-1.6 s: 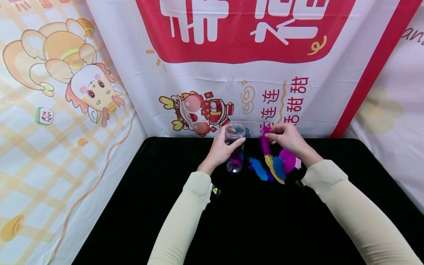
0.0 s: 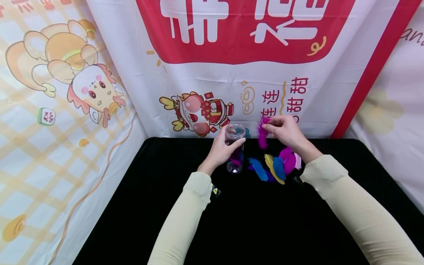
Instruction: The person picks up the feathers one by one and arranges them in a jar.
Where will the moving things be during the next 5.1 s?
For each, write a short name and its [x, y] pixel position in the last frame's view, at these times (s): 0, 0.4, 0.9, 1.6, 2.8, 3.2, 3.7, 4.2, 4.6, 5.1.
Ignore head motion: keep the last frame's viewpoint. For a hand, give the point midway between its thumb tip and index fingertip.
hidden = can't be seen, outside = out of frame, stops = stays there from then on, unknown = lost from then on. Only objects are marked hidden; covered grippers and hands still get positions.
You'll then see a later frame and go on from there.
magenta feather: [263, 132] [263, 129] [260, 126] [258, 123] [252, 118] [251, 117] [249, 116] [247, 115] stops
right hand: [259, 127] [259, 124] [258, 120] [256, 116] [251, 109] [251, 108] [249, 107] [247, 108] stops

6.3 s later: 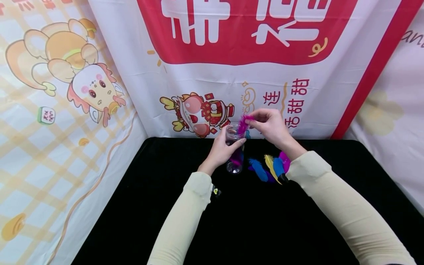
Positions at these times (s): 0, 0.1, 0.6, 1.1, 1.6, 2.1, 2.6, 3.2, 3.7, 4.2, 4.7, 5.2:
magenta feather: [243, 126] [243, 127] [242, 128] [242, 130] [241, 132] [237, 158] stops
right hand: [243, 119] [242, 120] [241, 123] [240, 125] [239, 128] [238, 128] [243, 128] [253, 134] [262, 139] [268, 144] [272, 148] [275, 152]

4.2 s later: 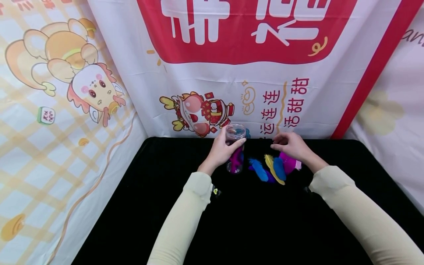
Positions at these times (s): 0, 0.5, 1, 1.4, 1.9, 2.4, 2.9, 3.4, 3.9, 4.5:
blue feather: [280, 169] [280, 169] [280, 169] [280, 169] [280, 169] [280, 169] [280, 167] [279, 163] [277, 160] [273, 157]
right hand: [268, 144] [272, 148] [274, 151] [275, 155] [276, 158] [274, 159] [273, 158] [274, 153] [272, 149] [269, 148]

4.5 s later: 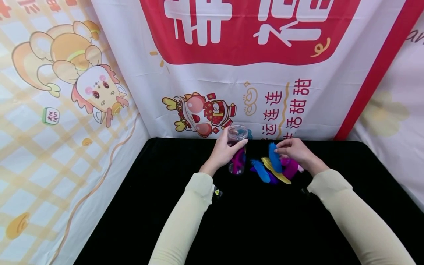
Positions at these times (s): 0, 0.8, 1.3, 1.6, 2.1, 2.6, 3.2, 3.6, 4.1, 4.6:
blue feather: [275, 158] [272, 150] [271, 145] [271, 140] [270, 137] [270, 134] [269, 132] [268, 130] [267, 129] [265, 125]
right hand: [271, 149] [269, 142] [269, 136] [270, 133] [269, 130] [268, 127] [269, 125] [267, 123] [266, 122] [264, 117]

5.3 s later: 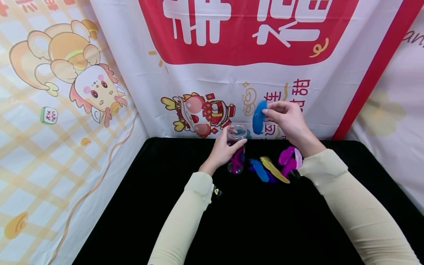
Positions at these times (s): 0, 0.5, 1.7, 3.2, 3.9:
blue feather: [259, 118] [254, 114] [245, 114] [242, 121] [242, 125]
right hand: [260, 110] [256, 107] [248, 107] [244, 115] [243, 119]

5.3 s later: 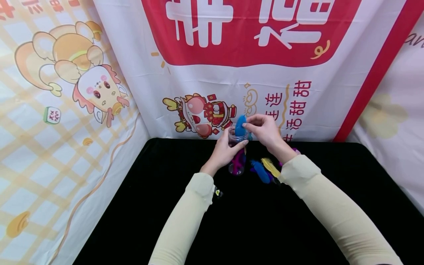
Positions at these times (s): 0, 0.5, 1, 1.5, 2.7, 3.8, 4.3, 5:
blue feather: [240, 127] [240, 130] [238, 154] stops
right hand: [241, 123] [239, 127] [239, 127] [243, 127] [263, 134] [268, 145] [267, 150] [263, 157]

